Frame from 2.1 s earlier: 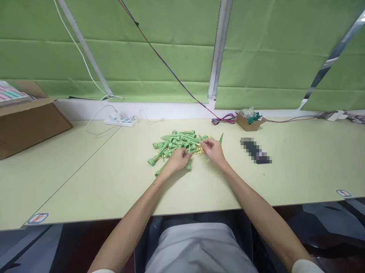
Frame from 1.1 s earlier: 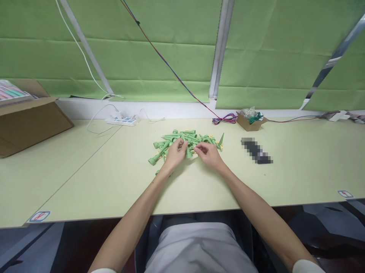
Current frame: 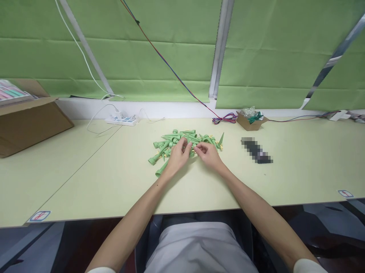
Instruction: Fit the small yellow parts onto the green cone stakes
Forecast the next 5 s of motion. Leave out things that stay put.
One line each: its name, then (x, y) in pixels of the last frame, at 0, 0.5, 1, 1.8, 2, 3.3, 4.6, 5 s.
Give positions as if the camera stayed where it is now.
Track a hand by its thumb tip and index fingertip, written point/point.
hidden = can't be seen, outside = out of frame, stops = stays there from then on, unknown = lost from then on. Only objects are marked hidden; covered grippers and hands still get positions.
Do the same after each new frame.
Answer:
green cone stake: (191, 152) (194, 146) (194, 146) (197, 153) (197, 153) (197, 150) (199, 154) (197, 147)
left hand: (192, 143)/(187, 149) (196, 146)/(193, 145) (195, 140)/(194, 154) (197, 149)/(196, 145) (197, 149)/(196, 144) (199, 151)/(195, 156) (201, 151)/(194, 157) (198, 153)/(198, 152)
right hand: (193, 148)/(196, 152) (196, 143)/(200, 149) (198, 142)/(198, 147) (198, 142)/(203, 150) stops

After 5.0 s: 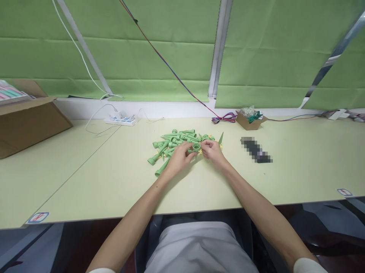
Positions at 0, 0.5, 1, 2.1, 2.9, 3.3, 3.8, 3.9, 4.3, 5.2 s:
left hand: (197, 153)/(197, 151) (196, 141)/(199, 154) (198, 150)/(193, 156) (198, 143)/(195, 154) (196, 152)/(195, 150) (194, 152)/(190, 152) (197, 145)/(192, 152) (198, 147)/(191, 154) (197, 151)/(197, 152) (200, 146)/(197, 153)

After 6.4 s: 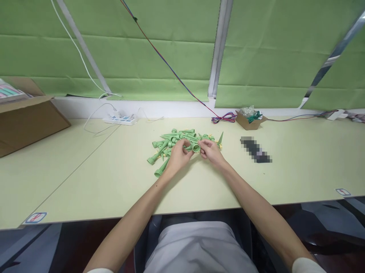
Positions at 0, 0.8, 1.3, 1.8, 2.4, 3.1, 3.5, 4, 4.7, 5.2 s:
left hand: (192, 151)/(191, 146) (197, 150)/(193, 155) (195, 150)/(199, 147) (198, 144)/(197, 152) (197, 152)/(197, 147) (194, 145)/(193, 145) (199, 146)/(192, 152) (198, 146)/(190, 153) (199, 149)/(193, 156) (198, 151)/(193, 158)

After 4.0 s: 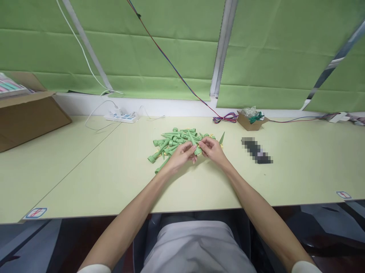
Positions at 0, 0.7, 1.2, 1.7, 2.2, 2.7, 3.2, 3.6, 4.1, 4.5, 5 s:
green cone stake: (196, 148) (197, 148) (198, 146) (194, 146) (194, 146) (194, 147) (194, 147) (195, 145) (192, 146) (193, 156) (191, 164)
left hand: (199, 145)/(191, 153) (201, 148)/(194, 155) (199, 150)/(194, 157) (197, 142)/(196, 148) (195, 144)/(195, 150) (196, 144)/(195, 153) (196, 144)/(194, 155) (197, 144)/(194, 155) (194, 147)/(190, 152) (197, 154)/(192, 156) (193, 161)/(191, 157)
right hand: (198, 142)/(203, 147) (197, 144)/(204, 149) (197, 144)/(203, 149) (197, 141)/(202, 147) (193, 147)/(201, 149) (191, 150)/(200, 151) (193, 152)/(199, 153) (194, 152)/(197, 154) (194, 151)/(196, 153) (200, 143)/(202, 150) (199, 145)/(201, 151)

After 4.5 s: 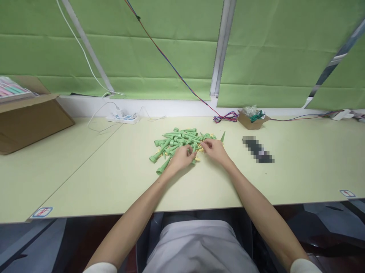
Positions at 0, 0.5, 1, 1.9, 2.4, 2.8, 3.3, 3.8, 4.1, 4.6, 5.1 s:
green cone stake: (193, 155) (191, 163) (191, 161) stops
small yellow part: hidden hidden hidden hidden hidden (203, 147) (197, 148) (196, 149) (195, 147) (197, 146) (202, 142)
left hand: (197, 153)/(192, 156) (193, 160)/(192, 157) (191, 149)/(190, 153) (185, 147)/(188, 141) (186, 148)/(188, 145) (187, 148)/(188, 145) (193, 142)/(193, 145) (194, 145)/(195, 150) (193, 144)/(192, 149) stops
right hand: (200, 143)/(203, 150) (200, 145)/(202, 150) (202, 144)/(203, 148) (207, 149)/(201, 146) (206, 150)/(201, 148) (205, 149)/(203, 148) (197, 150)/(197, 149) (196, 151)/(196, 151) (194, 149)/(196, 147) (195, 145)/(199, 149) (200, 140)/(203, 144)

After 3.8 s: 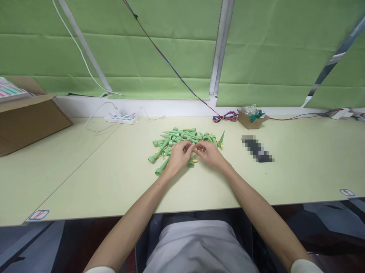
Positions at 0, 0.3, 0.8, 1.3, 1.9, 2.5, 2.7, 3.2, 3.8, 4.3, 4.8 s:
green cone stake: (190, 162) (190, 162) (190, 162) (190, 162) (190, 158) (192, 164) (194, 166) (187, 147) (188, 149) (184, 147) (185, 141)
small yellow part: (195, 149) (194, 147) (196, 146) (202, 142) (203, 142) (202, 142) (202, 142) (201, 143) stops
left hand: (194, 145)/(194, 150) (192, 144)/(192, 149) (195, 145)/(192, 151) (193, 145)/(191, 152) (197, 156)/(195, 158) (193, 161)/(195, 162) (195, 162)/(198, 163) (189, 143)/(192, 142) (193, 150)/(194, 142) (192, 144)/(193, 145) (195, 143)/(192, 143)
right hand: (195, 151)/(196, 151) (194, 149)/(195, 147) (195, 145)/(198, 149) (199, 140)/(203, 145) (201, 139)/(203, 144) (201, 141)/(203, 145) (201, 141)/(203, 145) (199, 142)/(201, 144) stops

